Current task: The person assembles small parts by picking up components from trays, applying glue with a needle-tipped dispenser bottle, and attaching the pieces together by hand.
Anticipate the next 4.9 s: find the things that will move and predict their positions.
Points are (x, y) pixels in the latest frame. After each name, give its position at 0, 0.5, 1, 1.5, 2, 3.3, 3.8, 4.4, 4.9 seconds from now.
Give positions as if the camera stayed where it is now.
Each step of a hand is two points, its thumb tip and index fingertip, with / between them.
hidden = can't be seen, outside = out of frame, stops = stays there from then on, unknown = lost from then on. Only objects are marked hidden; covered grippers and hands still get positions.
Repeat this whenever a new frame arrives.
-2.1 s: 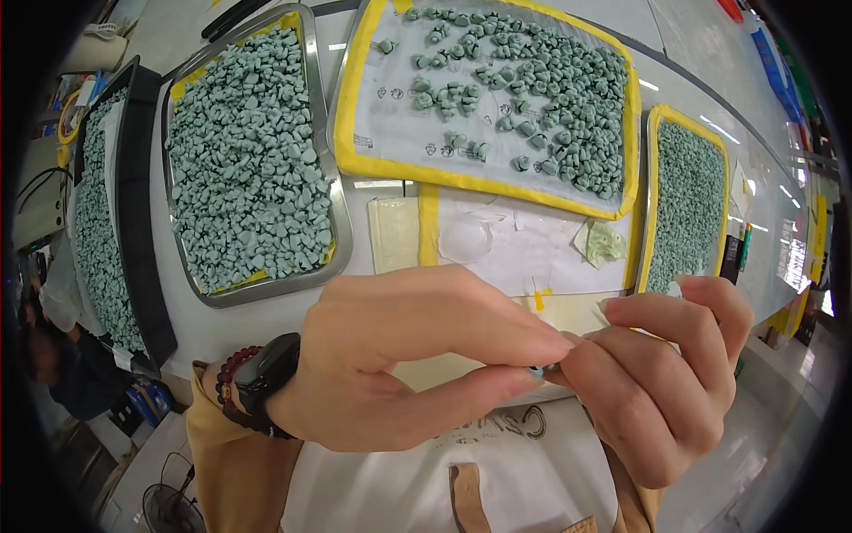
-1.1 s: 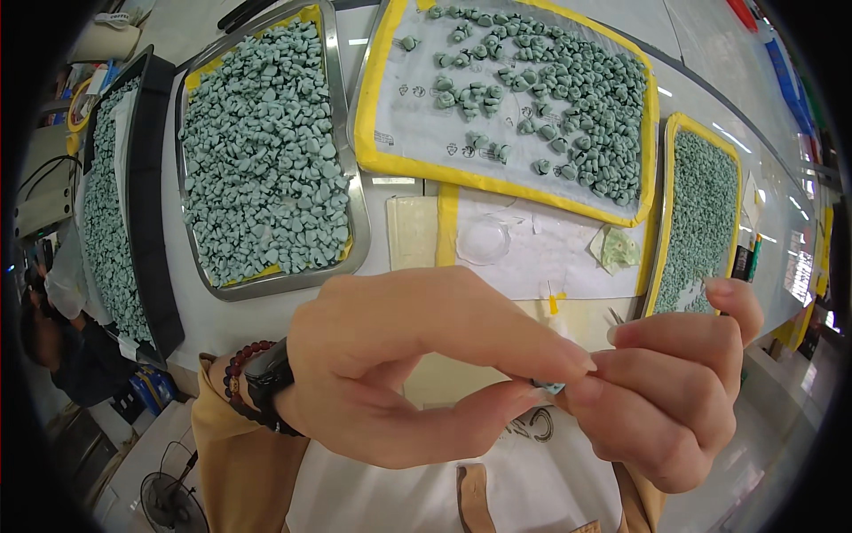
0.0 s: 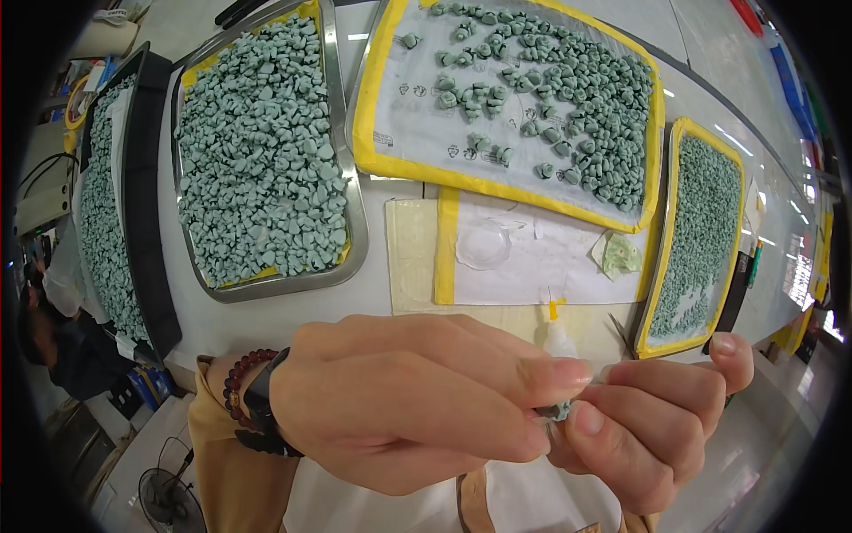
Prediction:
white glue bottle with yellow needle tip: (559, 344) (559, 344) (559, 344) (559, 344) (559, 344) (559, 344) (559, 344) (559, 344) (579, 403)
small teal figurine: (554, 410) (552, 415) (555, 411) (542, 418) (560, 429) (563, 331) hidden hidden hidden
left hand: (495, 396)/(466, 429) (490, 403)/(464, 438) (491, 424)/(491, 399) (477, 415)/(469, 443) (508, 399)/(483, 424) (520, 353)/(532, 340) (339, 203)/(364, 147) (231, 222)/(225, 189) (243, 230)/(234, 202)
right hand: (572, 401)/(580, 419) (560, 407)/(581, 418) (558, 411)/(593, 412) (541, 434)/(581, 410) (552, 409)/(597, 400) (656, 286)/(682, 261) (655, 273)/(672, 249) (567, 363)/(585, 308) (541, 373)/(533, 344)

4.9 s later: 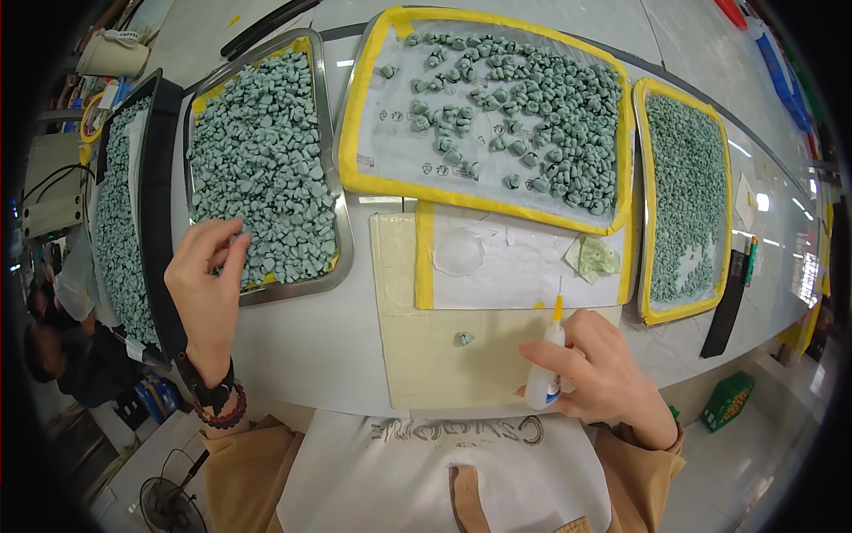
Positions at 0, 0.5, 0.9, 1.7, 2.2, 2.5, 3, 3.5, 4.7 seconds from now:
white glue bottle with yellow needle tip: (546, 370) (693, 467) (628, 429) (676, 398) (686, 400) (690, 392) (653, 434) (594, 472) outside
small teal figurine: (245, 228) (504, 349) (519, 340) (483, 320) (486, 327) (489, 331) (493, 340) (492, 332) (471, 412)
left hand: (240, 240)/(232, 213) (480, 371)/(501, 318) (497, 349)/(517, 317) (465, 289)/(460, 262) (489, 344)/(510, 329) (482, 346)/(508, 331) (470, 309)/(486, 330) (465, 329)/(498, 317) (415, 452)/(447, 387)
right hand: (542, 390)/(523, 351) (614, 524)/(732, 397) (570, 516)/(619, 407) (621, 515)/(698, 368) (637, 511)/(717, 327) (634, 525)/(716, 317) (585, 497)/(691, 379) (516, 471)/(594, 438) outside/(505, 467)

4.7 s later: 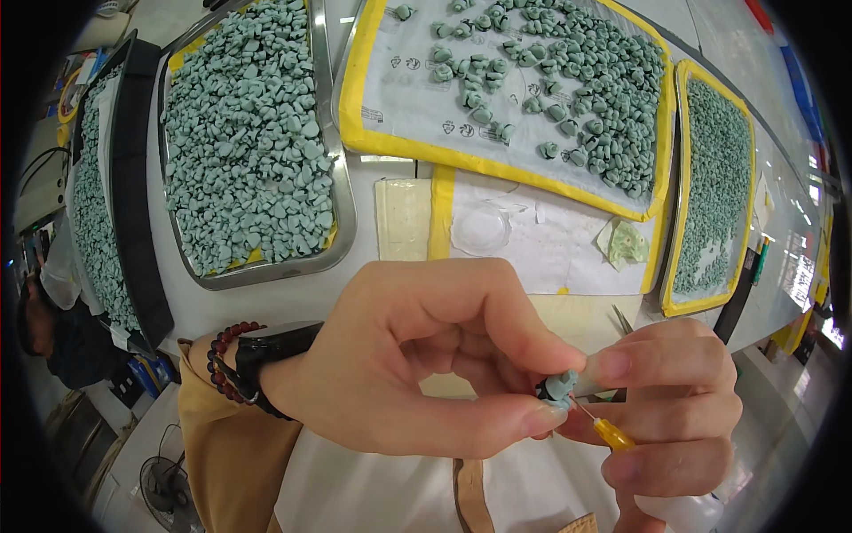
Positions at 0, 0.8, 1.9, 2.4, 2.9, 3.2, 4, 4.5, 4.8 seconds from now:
white glue bottle with yellow needle tip: (670, 498) (666, 498) hidden (564, 324) stops
small teal figurine: (556, 388) (547, 382) (544, 240) (522, 203) (524, 217) (521, 230) (528, 260) (534, 280) (539, 277)
left hand: (505, 437)/(551, 369) (496, 430)/(538, 359) (502, 231)/(530, 217) (475, 200)/(510, 174) (478, 203)/(507, 188) (478, 221)/(505, 202) (501, 261)/(525, 239) (518, 296)/(533, 262) (535, 295)/(524, 264)
right hand: outside/(631, 445) outside/(613, 456) (606, 522)/(623, 526) (567, 332)/(551, 318) outside (729, 263)/(733, 257) (715, 253)/(719, 247) stops

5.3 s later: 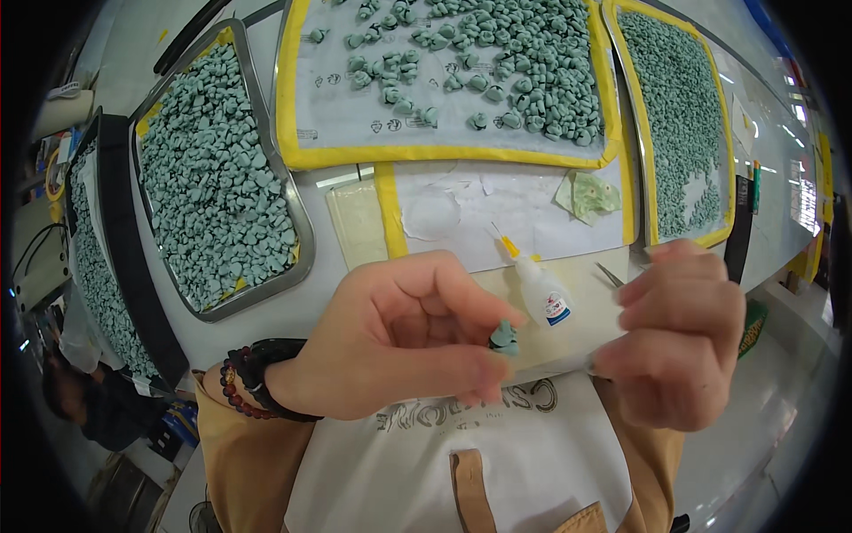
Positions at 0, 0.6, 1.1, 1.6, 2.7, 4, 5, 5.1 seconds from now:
small teal figurine: (503, 338) (510, 348) (521, 382) (506, 421) (494, 459) (250, 416) (286, 303) (310, 238)
tiny teal attachment piece: (590, 366) (557, 374) (525, 379) hidden hidden hidden hidden hidden
left hand: (489, 370)/(496, 317) (489, 390)/(509, 329) (478, 393)/(519, 356) (474, 414)/(516, 395) (472, 458)/(516, 450) (190, 412)/(197, 392) (261, 317)/(276, 289) (294, 248)/(310, 219)
right hand: (594, 347)/(623, 356) (532, 346)/(541, 360) (513, 377)/(548, 375) (496, 428)/(558, 400) outside unknown

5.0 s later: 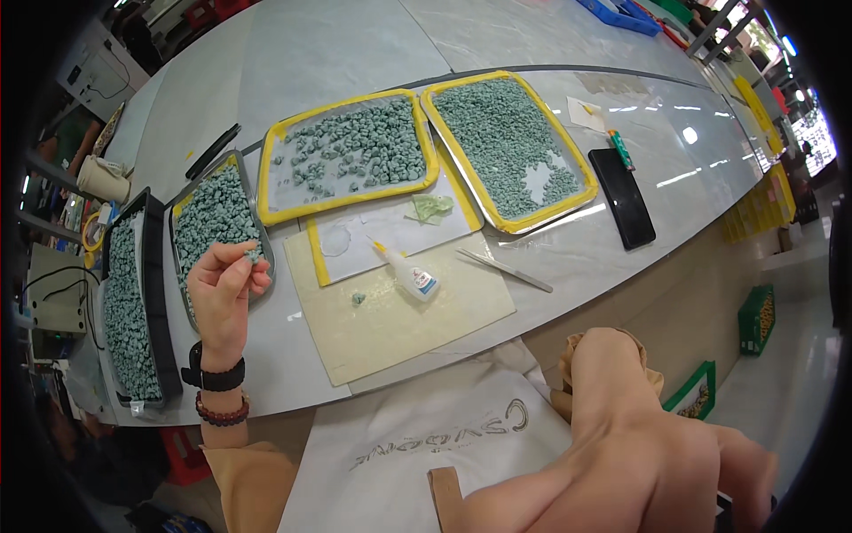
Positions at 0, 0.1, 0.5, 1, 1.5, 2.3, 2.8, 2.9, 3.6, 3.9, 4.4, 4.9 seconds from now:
white glue bottle with yellow needle tip: (411, 276) (411, 276) (411, 276) (411, 276) (411, 276) (411, 276) (411, 276) (411, 276) (381, 193) (328, 184) (295, 184) (279, 172)
small teal figurine: (254, 255) (268, 227) (301, 172) hidden hidden hidden hidden hidden hidden hidden hidden hidden
small teal figurine: hidden hidden hidden hidden hidden (199, 252) (304, 272) (324, 272) (341, 251) (326, 247) (314, 238) (306, 231)
left hand: (242, 258)/(251, 247) (261, 229)/(269, 220) (296, 178)/(299, 173) (304, 184)/(303, 173) (234, 221)/(222, 185) (200, 260)/(197, 249) (294, 284)/(298, 263) (316, 283)/(320, 259) (332, 271)/(332, 234) (321, 273)/(322, 234) (307, 264)/(310, 227) (298, 265)/(299, 220)
right hand: outside/(556, 461) outside/(537, 435) (488, 472)/(500, 304) (435, 375)/(425, 199) (549, 334)/(517, 196) (640, 377)/(603, 261) (490, 268)/(459, 163) (432, 232)/(415, 142) (396, 278)/(415, 192) (363, 252)/(363, 194) (320, 228)/(323, 197) (299, 229)/(323, 209)

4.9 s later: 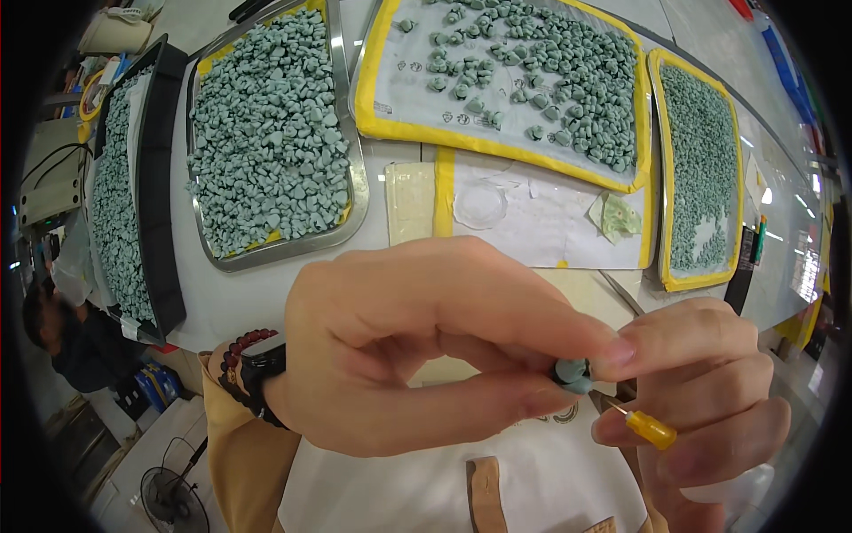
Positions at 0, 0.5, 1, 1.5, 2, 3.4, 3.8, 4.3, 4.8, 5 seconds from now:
white glue bottle with yellow needle tip: (719, 474) (691, 457) (694, 464) (713, 457) (701, 447) (594, 334) (624, 315) stops
small teal figurine: (574, 374) (561, 381) (559, 376) (561, 368) (558, 363) (530, 336) (532, 330) (547, 348) (539, 343) (540, 339)
left hand: (526, 421)/(569, 344) (523, 424)/(559, 358) (519, 422)/(558, 352) (515, 408)/(553, 332) (507, 398)/(555, 323) (510, 374)/(527, 295) (512, 343)/(524, 288) (526, 359)/(541, 307) (504, 361)/(549, 306) (501, 360)/(546, 305)
right hand: outside/(671, 450) outside/(652, 449) outside/(651, 442) outside/(670, 424) (666, 525)/(656, 417) (575, 306)/(581, 290) (728, 243)/(730, 237) (719, 230)/(720, 228) (715, 235)/(715, 233) (723, 240)/(725, 240)

